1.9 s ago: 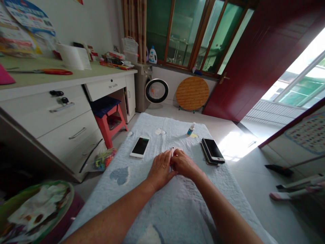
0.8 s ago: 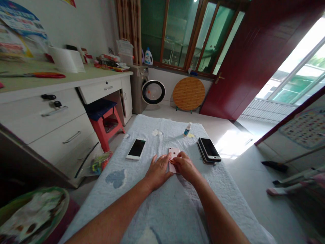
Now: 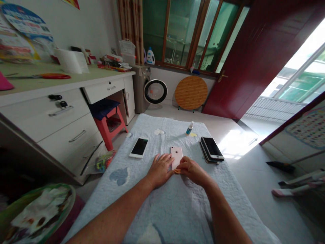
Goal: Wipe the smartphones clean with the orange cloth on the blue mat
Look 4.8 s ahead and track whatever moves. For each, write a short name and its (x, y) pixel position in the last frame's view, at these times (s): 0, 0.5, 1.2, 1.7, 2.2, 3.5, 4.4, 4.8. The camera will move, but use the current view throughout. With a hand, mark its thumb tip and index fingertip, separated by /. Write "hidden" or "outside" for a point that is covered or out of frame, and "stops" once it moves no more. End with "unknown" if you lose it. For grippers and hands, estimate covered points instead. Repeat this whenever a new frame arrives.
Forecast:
orange cloth: (178, 171) (179, 153) (183, 172) (184, 162) (185, 173) (181, 171) (181, 170) (183, 155)
right hand: (179, 171)/(175, 173) (182, 152)/(179, 152) (186, 174)/(184, 174) (186, 163)/(184, 166) (187, 174)/(186, 178) (183, 171)/(183, 173) (183, 171)/(183, 173) (186, 156)/(184, 157)

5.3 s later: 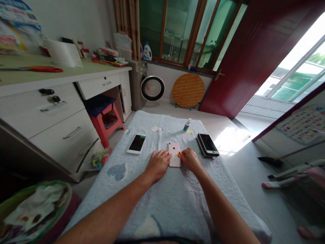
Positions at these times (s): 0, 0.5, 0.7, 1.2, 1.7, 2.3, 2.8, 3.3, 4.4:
orange cloth: (180, 155) (177, 166) (176, 157) (170, 153) (169, 147) (168, 165) (172, 144) (172, 161) (189, 152)
left hand: (169, 160)/(173, 156) (169, 160)/(173, 156) (163, 159)/(170, 149) (162, 162)/(166, 143) (172, 166)/(168, 144) (170, 166)/(168, 145) (172, 167)/(170, 151) (173, 165)/(170, 149) (173, 167)/(173, 155)
right hand: (182, 154)/(181, 159) (179, 166)/(179, 170) (178, 157)/(176, 157) (171, 152)/(169, 154) (167, 151)/(166, 152) (169, 166)/(165, 167) (172, 143)/(171, 146) (172, 163)/(169, 164) (191, 155)/(189, 156)

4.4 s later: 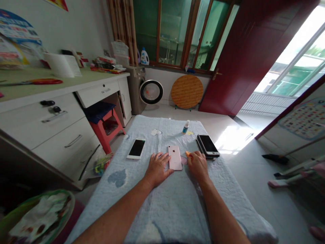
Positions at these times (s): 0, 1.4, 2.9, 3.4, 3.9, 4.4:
orange cloth: (188, 155) (193, 159) stops
left hand: (173, 170)/(172, 158) (174, 171)/(174, 158) (166, 165)/(170, 160) (169, 165)/(171, 153) (166, 160)/(162, 147) (167, 163)/(167, 148)
right hand: (191, 157)/(188, 158) (177, 158)/(178, 151) (173, 167)/(169, 156) (173, 166)/(173, 152) (169, 168)/(170, 154) (167, 169)/(170, 153)

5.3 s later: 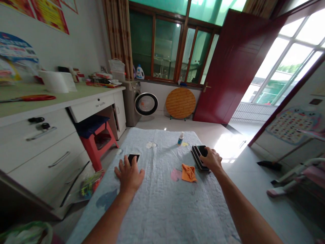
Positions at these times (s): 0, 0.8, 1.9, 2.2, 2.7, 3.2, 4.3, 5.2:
white smartphone: (133, 161) (134, 163) (157, 168) (157, 170) (162, 174) (166, 179) stops
orange cloth: (189, 174) (189, 174) (184, 168) (182, 170) (181, 168) (169, 170) (166, 166) (171, 164)
left hand: (139, 168)/(134, 158) (136, 166)/(133, 157) (155, 175)/(157, 163) (160, 181)/(156, 163) (165, 191)/(160, 167) (164, 197)/(165, 174) (166, 196)/(166, 174) (166, 194)/(166, 173)
right hand: (202, 156)/(205, 148) (199, 156)/(204, 150) (183, 173)/(182, 168) (184, 173)/(180, 172) (183, 172)/(181, 172) (170, 174)/(167, 174) (167, 165)/(166, 169) (173, 166)/(169, 164)

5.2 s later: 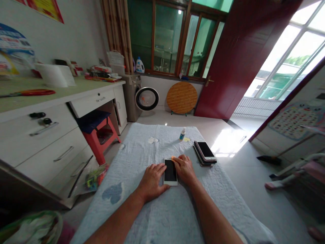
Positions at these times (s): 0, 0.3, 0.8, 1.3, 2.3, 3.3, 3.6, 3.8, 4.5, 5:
orange cloth: (174, 159) (173, 159) (173, 159) (173, 159) (166, 159) (165, 168) (168, 180) (174, 180) (169, 162) (172, 182)
right hand: (175, 161)/(172, 159) (176, 162)/(171, 159) (177, 162)/(172, 158) (176, 162)/(171, 158) (168, 158)/(166, 162) (168, 170)/(166, 173) (171, 183)/(168, 187) (178, 181)/(174, 185) (172, 164)/(168, 167) (177, 183)/(173, 188)

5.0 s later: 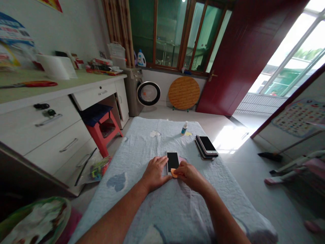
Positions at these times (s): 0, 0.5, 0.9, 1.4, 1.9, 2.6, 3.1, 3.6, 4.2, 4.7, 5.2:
orange cloth: (174, 173) (169, 171) (174, 161) (171, 151) (174, 151) (173, 150) (167, 151) (171, 173) (175, 154) (167, 157) (173, 153)
left hand: (171, 176)/(170, 160) (172, 177)/(170, 160) (172, 178)/(170, 160) (172, 178)/(171, 160) (171, 177)/(170, 160) (172, 177)/(171, 159) (172, 176)/(169, 155) (173, 176)/(170, 159) (172, 177)/(171, 160) (172, 175)/(167, 153) (173, 175)/(171, 159)
right hand: (178, 175)/(174, 179) (172, 172)/(170, 177) (177, 162)/(173, 164) (173, 151)/(170, 153) (176, 151)/(172, 152) (174, 151)/(171, 152) (169, 151)/(165, 153) (176, 174)/(171, 179) (178, 154)/(173, 153) (170, 158)/(165, 159) (175, 154)/(171, 154)

